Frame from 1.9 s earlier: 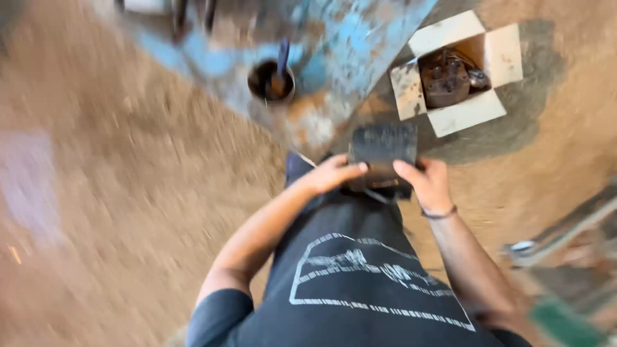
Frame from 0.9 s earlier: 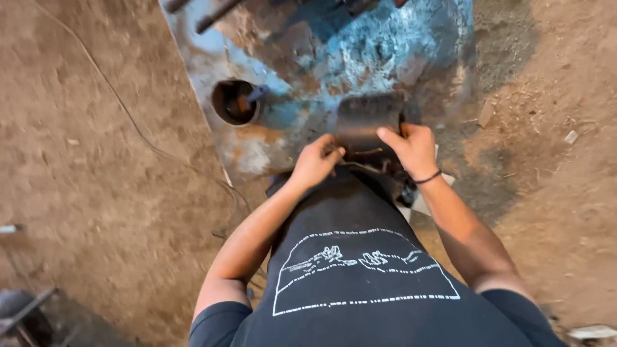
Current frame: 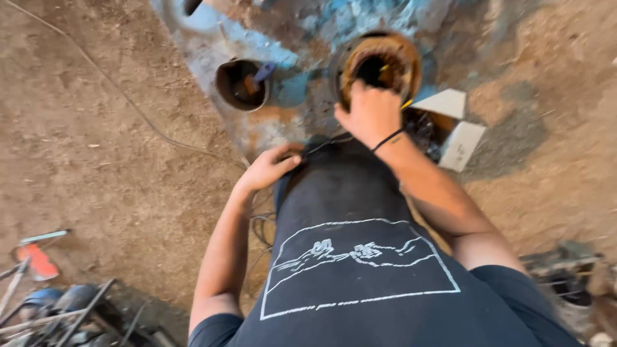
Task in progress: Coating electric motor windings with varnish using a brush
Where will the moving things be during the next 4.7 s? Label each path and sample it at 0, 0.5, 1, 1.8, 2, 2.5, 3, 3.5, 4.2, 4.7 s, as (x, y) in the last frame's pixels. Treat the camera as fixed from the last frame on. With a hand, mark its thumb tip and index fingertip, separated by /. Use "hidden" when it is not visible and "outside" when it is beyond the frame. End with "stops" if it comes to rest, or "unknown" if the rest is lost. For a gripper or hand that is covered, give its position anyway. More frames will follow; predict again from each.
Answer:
open tin can: (242, 85) (247, 82) (293, 106) (296, 91) (275, 95) (266, 111) (261, 116) (252, 132) (253, 131) (277, 139)
blue-handled paintbrush: (260, 75) (260, 75) (338, 108) (347, 115) (416, 58) (369, 72) (389, 39) hidden hidden (417, 33)
left hand: (301, 159)/(304, 147) (268, 111)/(214, 63) (313, 134)/(282, 99) (318, 121)/(287, 85) (302, 112)/(259, 78) (292, 122)/(240, 94) (286, 130)/(234, 101) (275, 148)/(228, 109) (276, 149)/(228, 107) (293, 151)/(243, 120)
right hand: (337, 107)/(359, 97) (339, 163)/(337, 147) (344, 139)/(354, 83) (342, 122)/(355, 108) (407, 47)/(422, 48) (360, 57)/(377, 63) (383, 23)/(406, 38) (455, 40)/(453, 51) (449, 60)/(451, 80) (426, 24)/(425, 30)

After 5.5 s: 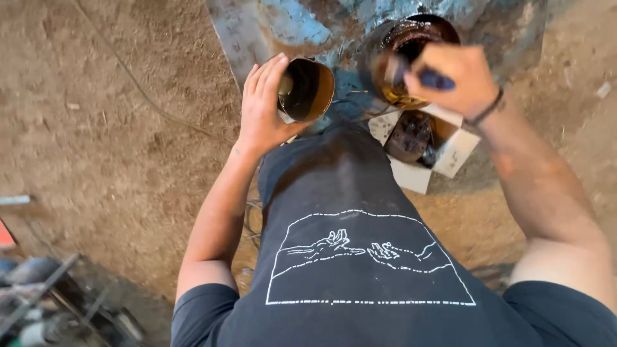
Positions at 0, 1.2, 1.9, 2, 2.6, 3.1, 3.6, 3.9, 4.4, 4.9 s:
open tin can: (302, 90) (332, 55) (382, 64) (387, 70) (407, 67) (276, 59) (260, 51) (267, 60) stops
blue-handled paintbrush: (419, 75) (423, 97) (465, 84) (480, 89) (476, 130) (472, 95) (443, 78) (436, 82) (472, 88) (463, 71)
left hand: (312, 117)/(284, 64) (343, 96)/(337, 40) (367, 104)/(420, 41) (371, 106)/(435, 48) (385, 117)/(460, 49) (278, 86)/(250, 15) (268, 80)/(230, 20) (273, 88)/(242, 36) (269, 87)/(238, 41) (239, 93)/(206, 54)
right hand: (406, 70)/(416, 75) (426, 89)/(433, 95) (458, 69)/(465, 81) (490, 80)/(495, 93) (478, 127)/(477, 136) (467, 84)/(472, 98) (441, 65)/(447, 78) (434, 70)/(442, 82) (468, 79)/(476, 86) (448, 62)/(458, 71)

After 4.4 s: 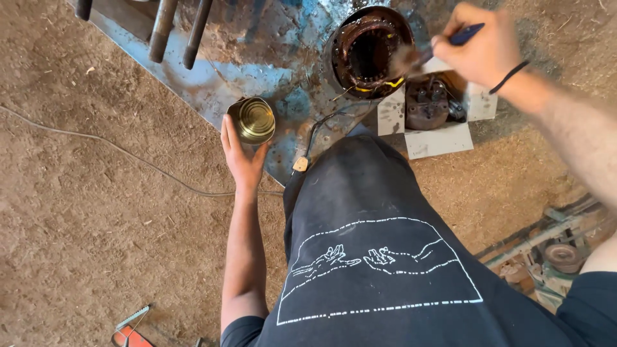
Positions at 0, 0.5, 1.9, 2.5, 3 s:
blue-handled paintbrush: (439, 46) (423, 36) (418, 43) (415, 52) (424, 41)
white plastic jug: hidden hidden outside (38, 63) hidden
left hand: (267, 139)/(227, 118) (247, 157)/(208, 142) unknown
right hand: (431, 40)/(442, 43) (404, 37)/(419, 39) (416, 41)/(424, 50) (409, 57)/(411, 60) (410, 42)/(418, 53)

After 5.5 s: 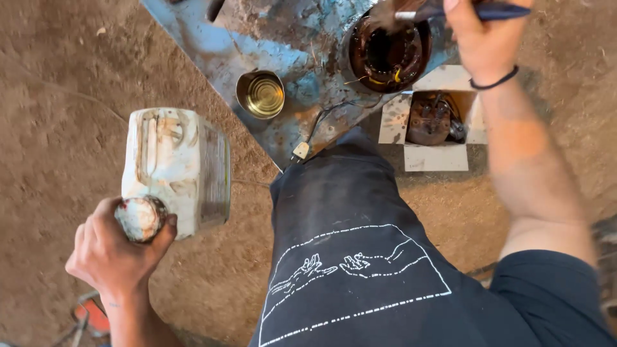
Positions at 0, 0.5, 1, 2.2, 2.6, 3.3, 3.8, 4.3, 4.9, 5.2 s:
blue-handled paintbrush: (443, 12) (259, 81) (269, 87) stops
white plastic jug: (177, 172) (200, 189) (236, 208) (362, 246) (362, 223) (335, 216) (315, 203) (306, 187) (293, 179) (292, 182)
round stained white jug cap: (140, 219) (189, 234) (196, 292) (325, 256) (337, 210) (286, 194) (239, 147) (277, 176) stops
left hand: (170, 210)/(118, 200) (214, 225)/(166, 223) (235, 305)/(193, 257) (351, 269)/(325, 224) (310, 319)/(299, 268) (288, 213)/(302, 171) (237, 158)/(257, 144) (277, 161)/(296, 167) (271, 160)/(297, 174) (271, 160)/(296, 174)
right hand: outside/(451, 4) (257, 101)/(260, 68) (286, 200)/(267, 172) (386, 294)/(394, 278) (389, 275)/(396, 267) (337, 261)/(349, 261) (316, 243)/(330, 251) (293, 192)/(310, 208) (280, 163)/(304, 186) (283, 164)/(308, 194)

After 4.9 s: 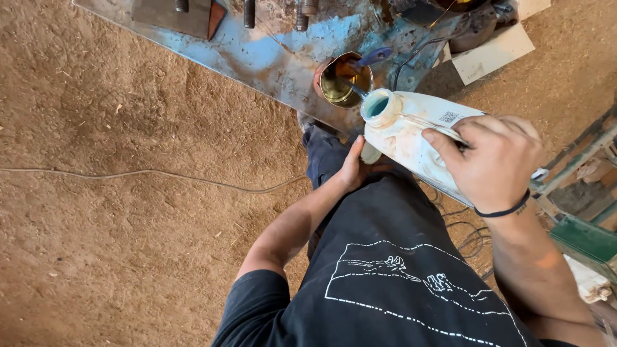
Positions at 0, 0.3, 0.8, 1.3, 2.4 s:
white plastic jug: (429, 140) (426, 143) (425, 150) (427, 155) (267, 136)
round stained white jug cap: (370, 152) (370, 152) (372, 155) (373, 158) (184, 122)
left hand: (360, 136)/(386, 137) (360, 136)/(385, 138) (364, 137)/(392, 147) (367, 138)/(393, 149) (175, 126)/(184, 105)
right hand: (422, 129)/(457, 140) (422, 129)/(462, 145) (426, 129)/(467, 147) (430, 132)/(472, 153) (304, 188)/(320, 176)

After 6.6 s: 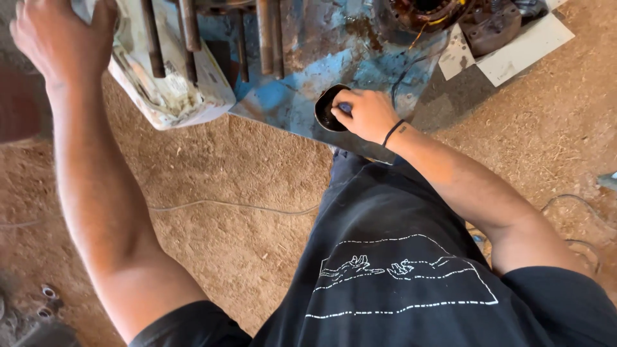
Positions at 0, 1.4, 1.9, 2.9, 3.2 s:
blue-handled paintbrush: (344, 109) outside outside outside outside
right hand: (335, 107)/(334, 104) outside outside outside outside

